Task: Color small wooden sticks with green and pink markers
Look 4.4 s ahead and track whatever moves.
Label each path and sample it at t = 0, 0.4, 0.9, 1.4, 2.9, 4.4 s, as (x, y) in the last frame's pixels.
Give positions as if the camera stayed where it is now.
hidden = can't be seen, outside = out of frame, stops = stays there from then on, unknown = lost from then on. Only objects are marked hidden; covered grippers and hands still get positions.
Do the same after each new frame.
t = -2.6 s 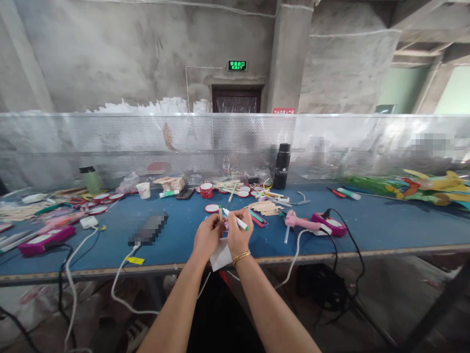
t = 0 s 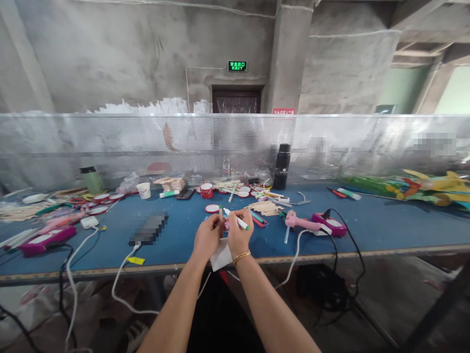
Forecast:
white marker with green tip: (236, 219) (235, 219) (234, 219) (235, 219) (236, 218) (247, 212)

